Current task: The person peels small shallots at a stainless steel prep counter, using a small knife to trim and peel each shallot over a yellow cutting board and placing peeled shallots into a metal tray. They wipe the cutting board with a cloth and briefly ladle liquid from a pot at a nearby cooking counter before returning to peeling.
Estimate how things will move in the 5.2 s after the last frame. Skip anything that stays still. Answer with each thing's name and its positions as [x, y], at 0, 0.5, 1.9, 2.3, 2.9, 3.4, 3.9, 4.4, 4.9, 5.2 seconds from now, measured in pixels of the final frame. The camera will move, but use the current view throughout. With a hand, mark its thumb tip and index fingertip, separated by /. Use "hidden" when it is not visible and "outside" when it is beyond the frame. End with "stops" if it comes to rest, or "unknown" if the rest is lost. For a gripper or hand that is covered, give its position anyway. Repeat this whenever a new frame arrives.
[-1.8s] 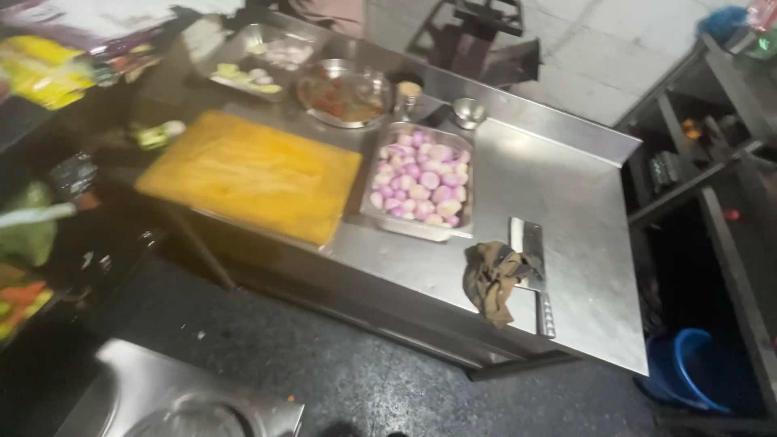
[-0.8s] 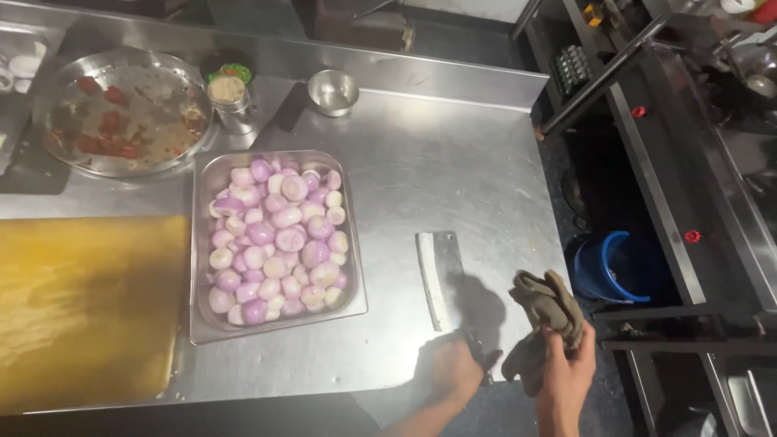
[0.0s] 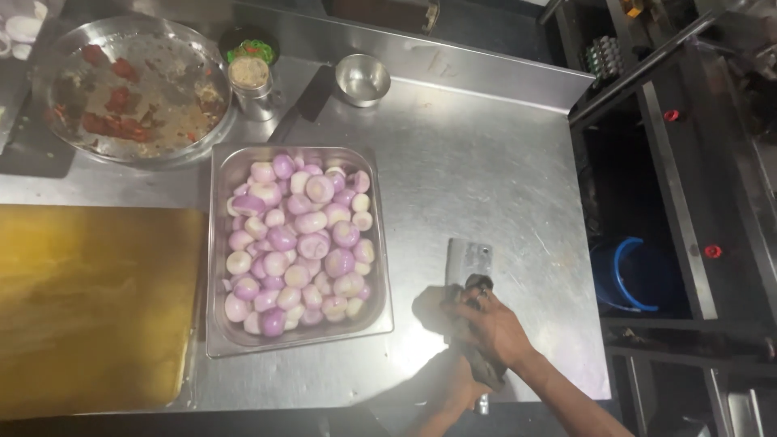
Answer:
brown cloth: [474, 322] [540, 205] hidden hidden outside outside outside outside outside outside
steel cleaver: [470, 285] [478, 302] hidden hidden hidden hidden hidden hidden hidden hidden
left hand: [497, 388]/[481, 383] [486, 431]/[462, 433] unknown
right hand: [459, 338]/[447, 308] [543, 205]/[564, 193] [522, 281]/[514, 280] unknown

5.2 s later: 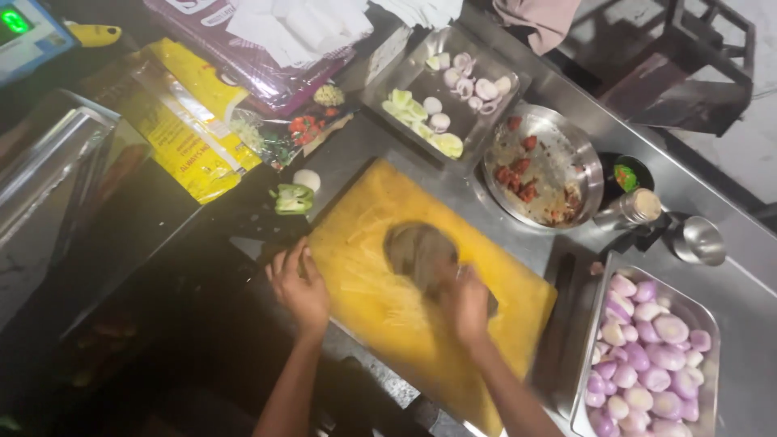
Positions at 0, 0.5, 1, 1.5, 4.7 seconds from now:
brown cloth: [427, 257] [429, 228] [401, 204] [385, 206] outside
left hand: [307, 254]/[305, 242] [308, 247]/[307, 233] [309, 256]/[308, 243] [297, 270]/[282, 246] [416, 416]/[421, 401]
right hand: [444, 298]/[431, 276] [439, 256]/[426, 240] [421, 231]/[412, 213] [398, 240]/[387, 221] outside

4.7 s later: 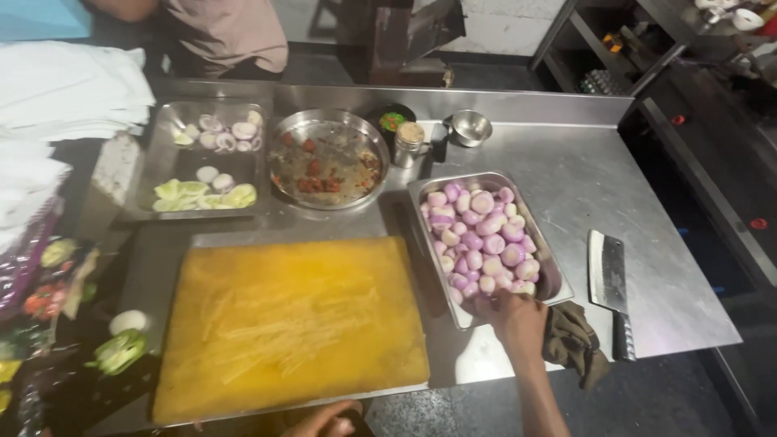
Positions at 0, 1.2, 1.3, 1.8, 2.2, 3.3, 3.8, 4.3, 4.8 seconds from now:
small thin knife: [421, 267] [421, 267] [421, 267] [417, 271] [433, 327] [367, 364] [331, 369] [326, 354] [329, 347]
left hand: [349, 425]/[352, 407] [284, 357]/[290, 333] [277, 356]/[288, 332] [315, 373]/[313, 348] [310, 365]/[304, 340] [309, 367]/[304, 346] [308, 368]/[304, 345] [308, 367]/[299, 342] [308, 353]/[304, 332]
right hand: [483, 300]/[496, 291] [418, 297]/[421, 267] [422, 293]/[421, 265] [423, 313]/[414, 285] [439, 377]/[444, 357] [374, 420]/[378, 402] [344, 430]/[347, 375] [350, 401]/[366, 361] [341, 404]/[351, 380]

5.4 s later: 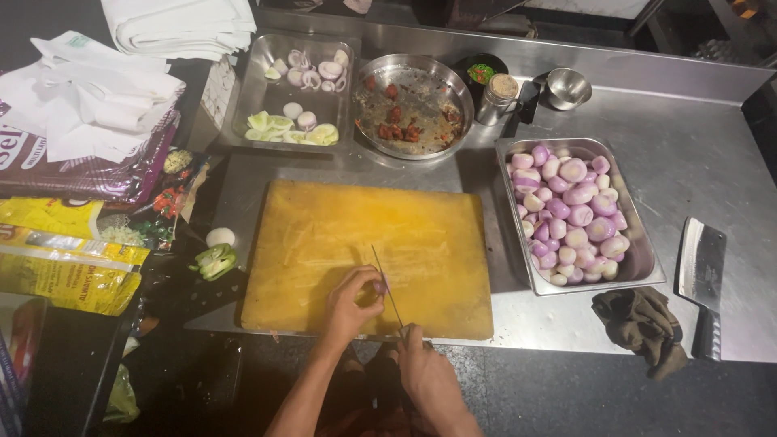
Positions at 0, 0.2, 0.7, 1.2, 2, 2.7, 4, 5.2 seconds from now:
small thin knife: [391, 299] [391, 299] [403, 318] [399, 305] [391, 297] [416, 320] [390, 300] [406, 317]
peeled purple shallot: [379, 288] [379, 288] [389, 283] stops
right hand: [395, 349]/[412, 340] [394, 352]/[413, 343] [412, 372]/[425, 357] [411, 357]/[421, 340] [395, 352]/[412, 336] [426, 377]/[436, 351] [394, 354]/[409, 344] [416, 375]/[431, 343]

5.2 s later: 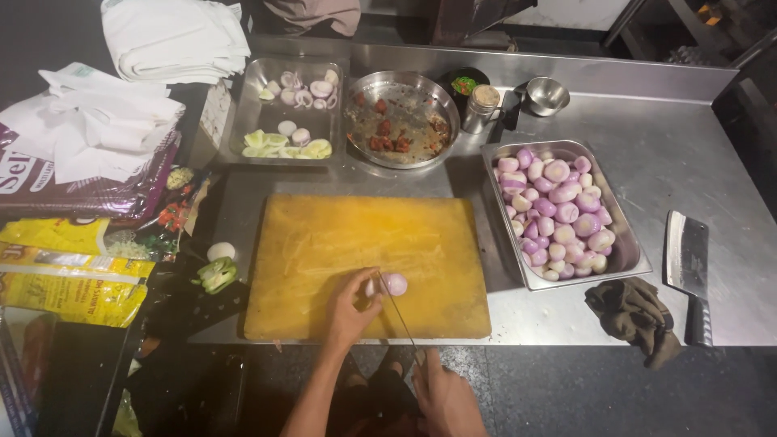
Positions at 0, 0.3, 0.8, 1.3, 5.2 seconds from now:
small thin knife: [402, 320] [409, 313] [427, 310] [429, 310] hidden
peeled purple shallot: [387, 285] [383, 289] [394, 289] [397, 287] [278, 85]
left hand: [378, 298]/[374, 269] [386, 303]/[375, 265] [391, 305]/[398, 273] [397, 308]/[400, 265] [555, 233]/[569, 211]
right hand: [415, 376]/[428, 344] [421, 364]/[431, 343] [433, 358]/[444, 339] [437, 358]/[446, 338] unknown

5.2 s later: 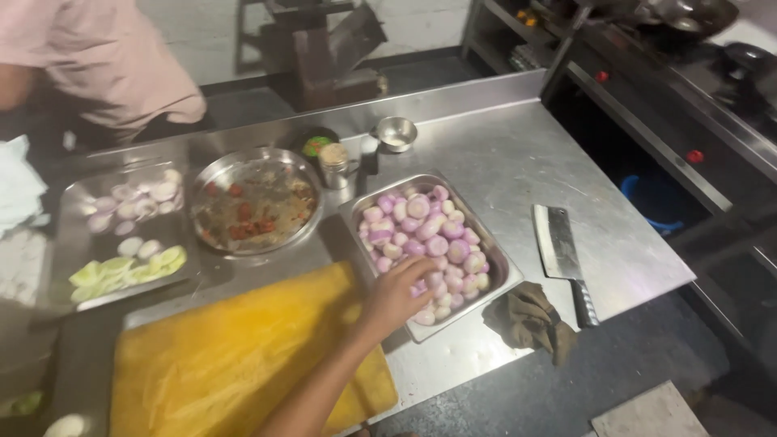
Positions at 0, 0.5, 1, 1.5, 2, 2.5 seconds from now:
small thin knife: hidden [338, 408] [305, 423] [303, 414] [333, 425] [294, 415]
small pale shallot: [421, 284] [287, 407] [280, 412] [281, 410] [271, 404] [273, 408]
left hand: [432, 291]/[438, 265] [290, 420]/[281, 402] [285, 423]/[279, 403] [283, 419]/[277, 400] [278, 415]/[271, 398] [276, 417]/[268, 400]

